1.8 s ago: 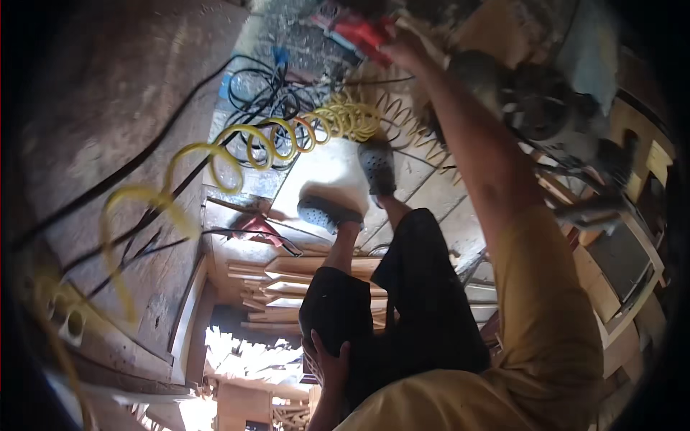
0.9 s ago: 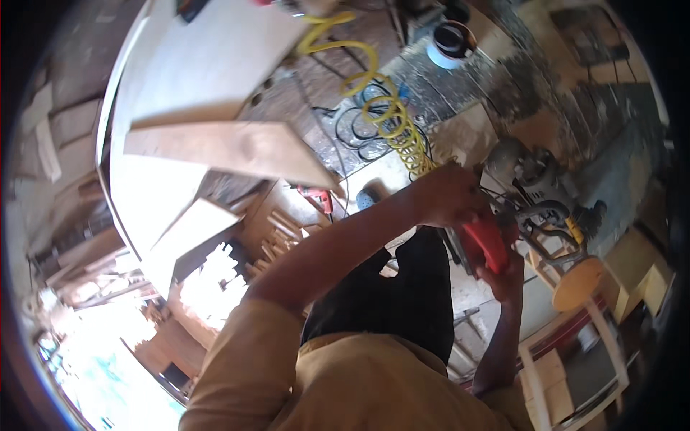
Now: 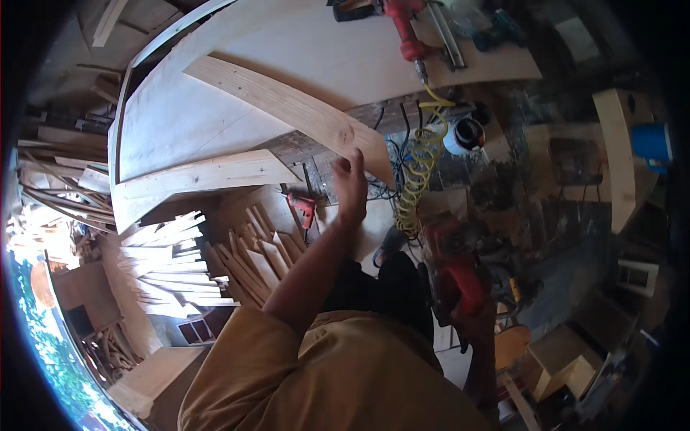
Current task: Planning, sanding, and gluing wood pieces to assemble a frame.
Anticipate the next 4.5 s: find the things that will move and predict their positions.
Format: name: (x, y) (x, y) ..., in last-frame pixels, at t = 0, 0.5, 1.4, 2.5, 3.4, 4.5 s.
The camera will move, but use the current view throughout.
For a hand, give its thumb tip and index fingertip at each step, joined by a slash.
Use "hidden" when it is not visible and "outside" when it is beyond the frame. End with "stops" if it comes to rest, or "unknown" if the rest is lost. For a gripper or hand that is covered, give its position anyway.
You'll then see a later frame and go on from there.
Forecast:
red electric hand planer: (453, 269) (466, 251) (599, 208) (358, 265) (342, 250) (329, 242)
curved wooden board with angled ends: (293, 108) (281, 115) (240, 125) (237, 122) (238, 126) (245, 120)
left hand: (358, 152)/(356, 160) (270, 132)/(313, 120) (204, 150)/(242, 150) (204, 153)/(244, 153) (206, 158)/(244, 146) (220, 152)/(257, 133)
right hand: (454, 312)/(462, 298) (479, 311)/(486, 294) (595, 380)/(642, 267) (392, 364)/(410, 346) (375, 355)/(395, 337) (366, 350)/(385, 319)

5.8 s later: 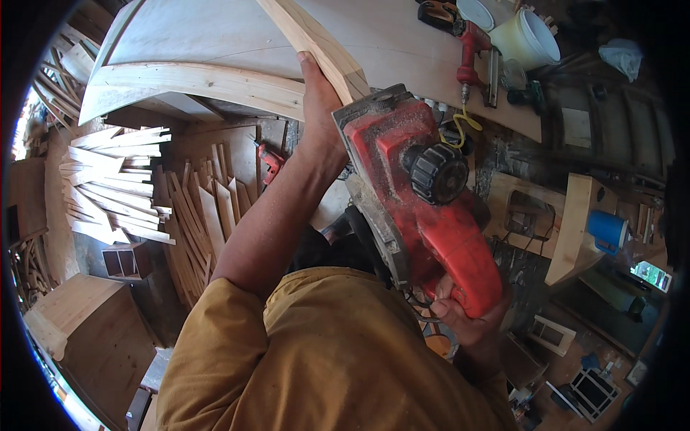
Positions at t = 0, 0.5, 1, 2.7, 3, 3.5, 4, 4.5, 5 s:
red electric hand planer: (418, 203) (420, 194) (420, 186) (426, 203) (427, 200) (428, 191) (430, 141) (506, 203) (463, 228)
curved wooden board with angled ends: (321, 48) (324, 49) (325, 51) (331, 52) (333, 53) (333, 55) (314, 39) (324, 77) (344, 63)
left hand: (303, 48)/(356, 63) (304, 53)/(360, 57) (307, 61)/(369, 67) (309, 57)/(372, 58) (309, 57)/(370, 59) (314, 66)/(381, 69) (326, 69)/(388, 70) (294, 66)/(341, 92) (311, 57)/(364, 82)
right hand: (430, 305)/(446, 282) (432, 299)/(447, 269) (432, 290)/(447, 260) (431, 310)/(446, 285) (433, 306)/(448, 279) (437, 297)/(453, 269) (452, 262)/(475, 222) (522, 272)/(537, 222) (476, 322)/(484, 302)

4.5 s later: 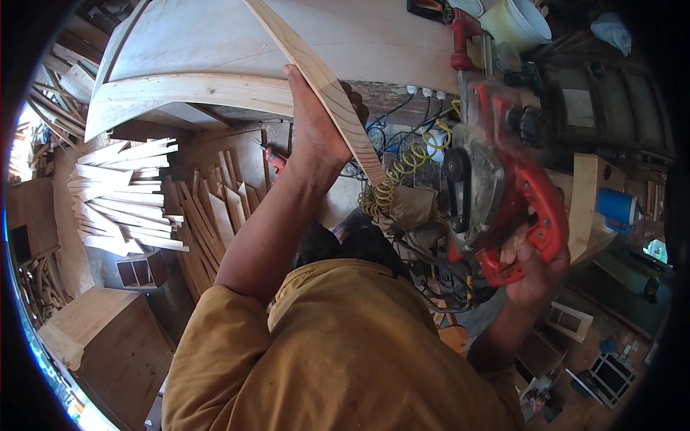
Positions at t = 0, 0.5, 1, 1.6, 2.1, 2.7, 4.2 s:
red electric hand planer: (505, 178) (464, 206) (480, 210) (484, 213) (482, 212) (475, 223) (420, 191)
curved wooden board with angled ends: (316, 73) (333, 59) (298, 77) (263, 86) (303, 67) (321, 56) (319, 40)
left hand: (287, 66)/(334, 86) (302, 55)/(355, 74) (301, 63)/(324, 74) (283, 90)/(297, 82) (297, 77)/(332, 86) (323, 66)/(358, 76) (290, 39)/(339, 58)
right hand: (527, 245)/(539, 195) (485, 299)/(493, 280) (501, 289)/(506, 258) (497, 249)/(501, 237) (494, 247)/(496, 241) (487, 259)/(490, 253) (440, 298)/(455, 279)

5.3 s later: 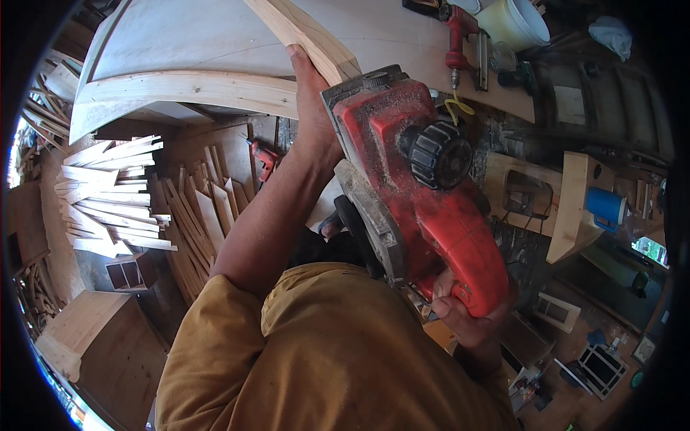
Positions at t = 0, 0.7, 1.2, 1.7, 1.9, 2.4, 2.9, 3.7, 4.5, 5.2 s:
red electric hand planer: (415, 190) (410, 185) (408, 177) (409, 157) (415, 140) (494, 173) (478, 231) (476, 227) (474, 242) (435, 228)
curved wooden board with angled ends: (315, 41) (316, 43) (311, 44) (296, 34) (295, 37) (319, 78) (245, 67) (240, 147) (279, 46) (332, 16)
left hand: (286, 47)/(349, 51) (293, 46)/(349, 45) (291, 55)/(353, 60) (297, 68)/(362, 66) (303, 70)/(369, 66) (295, 72)/(346, 80) (262, 119)/(275, 126) (236, 190)/(237, 171) (290, 34)/(268, 37) (444, 198)/(442, 175)
right hand: (432, 303)/(447, 284) (432, 301)/(446, 280) (432, 295)/(445, 274) (434, 279)/(448, 249) (445, 259)/(460, 224) (525, 232)/(531, 197) (492, 257)/(498, 238) (490, 250)/(495, 240) (477, 268)/(485, 255) (423, 268)/(441, 240)

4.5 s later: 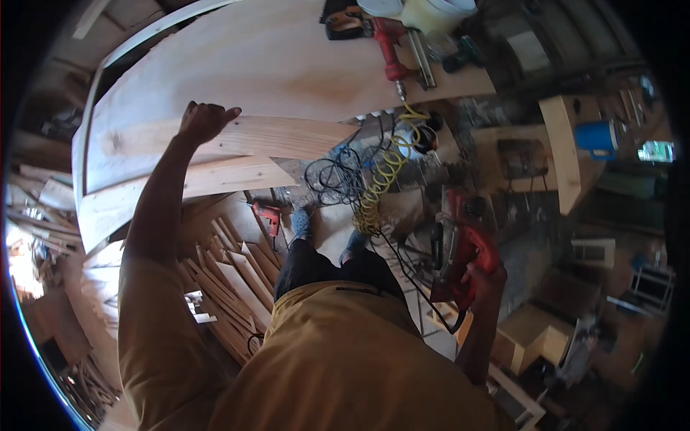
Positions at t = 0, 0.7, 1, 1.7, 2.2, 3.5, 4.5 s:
red electric hand planer: (464, 242) (417, 248) (416, 257) (444, 255) (445, 237) (332, 251) (300, 228)
curved wooden board with angled ends: (232, 136) (259, 99) (259, 99) (247, 106) (207, 151) (209, 129) (202, 130)
left hand: (238, 115)/(222, 122) (416, 219)/(408, 199) (403, 237)/(401, 219) (311, 128)/(317, 130) (204, 191)/(233, 149) (188, 143)/(228, 146) (184, 154)/(208, 131)
right hand: (473, 266)/(478, 250) (417, 285)/(429, 254) (424, 296)/(431, 259) (455, 285)/(462, 261) (463, 269)/(465, 250) (376, 332)/(387, 307) (345, 321)/(353, 296)

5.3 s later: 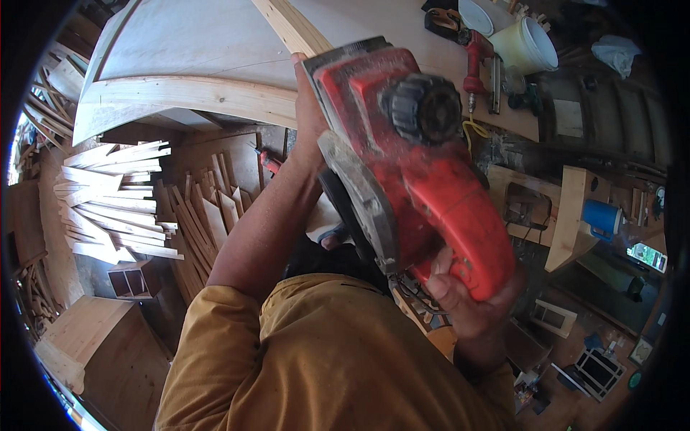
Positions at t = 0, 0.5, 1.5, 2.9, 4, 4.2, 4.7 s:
red electric hand planer: (408, 159) (458, 203) (418, 181) (406, 150) (432, 211) (416, 211) (414, 188)
curved wooden board with angled ends: (296, 30) (323, 58) (326, 40) (304, 24) (325, 40) (321, 44) (317, 43)
left hand: (296, 60)/(353, 59) (286, 39)/(333, 64) (298, 40)/(358, 48) (297, 49)/(355, 45) (291, 32)/(339, 58) (290, 38)/(342, 54) (295, 46)/(349, 46)
right hand: (428, 280)/(448, 244) (474, 306)/(485, 278) (431, 295)/(446, 271) (431, 276)/(453, 243) (451, 317)/(466, 294) (436, 318)/(451, 297) (431, 304)/(449, 281)

